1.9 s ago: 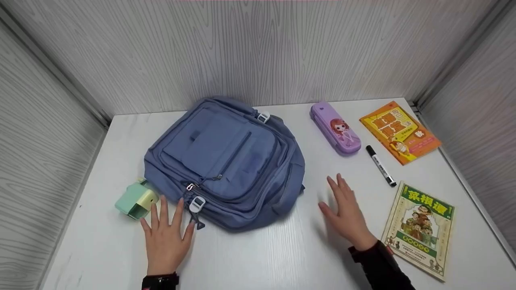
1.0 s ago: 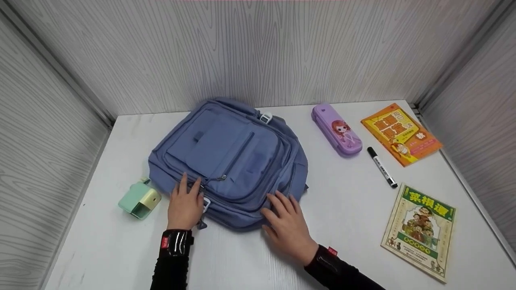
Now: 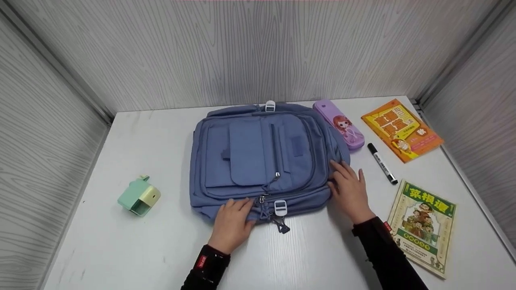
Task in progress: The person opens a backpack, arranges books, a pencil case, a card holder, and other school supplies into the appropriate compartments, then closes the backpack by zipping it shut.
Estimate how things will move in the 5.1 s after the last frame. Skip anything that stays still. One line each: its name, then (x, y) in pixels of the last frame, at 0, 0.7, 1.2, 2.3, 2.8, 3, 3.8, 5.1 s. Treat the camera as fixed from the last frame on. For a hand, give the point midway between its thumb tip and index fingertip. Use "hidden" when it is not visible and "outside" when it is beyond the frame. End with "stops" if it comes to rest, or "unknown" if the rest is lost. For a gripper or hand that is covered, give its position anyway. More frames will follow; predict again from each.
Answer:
left hand: (250, 205) (255, 207) (277, 207) (257, 207) (243, 208) (235, 207) (262, 202) (287, 212)
right hand: (326, 179) (283, 226) (284, 222) (327, 213) (338, 197) (338, 190) stops

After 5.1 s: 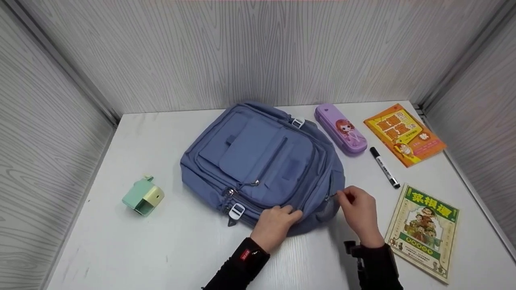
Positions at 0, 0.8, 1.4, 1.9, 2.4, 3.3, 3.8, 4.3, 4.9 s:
left hand: (289, 214) (251, 214) (230, 207) (246, 208) (298, 200) (289, 205) (280, 214) (277, 218) (257, 214)
right hand: (337, 192) (335, 182) (339, 183) (338, 185) (333, 191) (333, 185) (331, 166) (321, 149) (377, 166)

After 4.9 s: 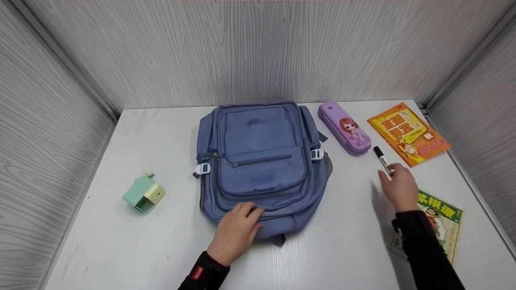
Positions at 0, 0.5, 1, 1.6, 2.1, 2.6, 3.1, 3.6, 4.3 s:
green and cream illustrated book: (435, 227) (435, 227) (425, 232) (425, 231) (439, 215) (337, 227) (277, 173) (270, 149) (264, 145)
left hand: (259, 213) (234, 212) (229, 214) (225, 195) (222, 157) (222, 121) (224, 105) (221, 102) (220, 103)
right hand: (381, 166) (447, 223) (438, 230) (443, 230) (460, 206) (347, 198) (295, 162) (286, 148) (292, 150)

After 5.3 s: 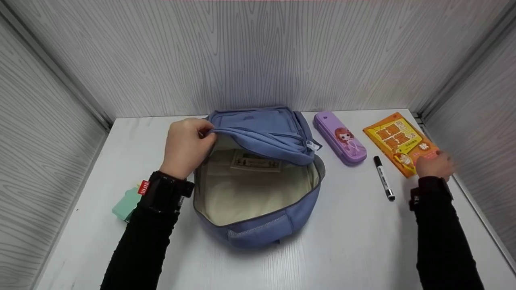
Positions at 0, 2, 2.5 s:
orange book: (402, 143) (403, 169) (407, 170)
right hand: (425, 152) (424, 184) (435, 176)

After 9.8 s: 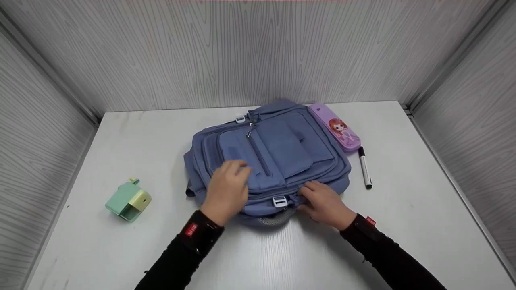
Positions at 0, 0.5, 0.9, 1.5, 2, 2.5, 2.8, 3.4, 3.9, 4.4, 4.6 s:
left hand: (243, 171) (285, 212) (290, 206) (293, 205) (284, 212) (245, 219) (222, 217) (200, 209) (208, 205) (204, 205) (201, 202)
right hand: (296, 197) (296, 188) (295, 186) (295, 188) (295, 189) (298, 191) (299, 191) (298, 192) (245, 209) stops

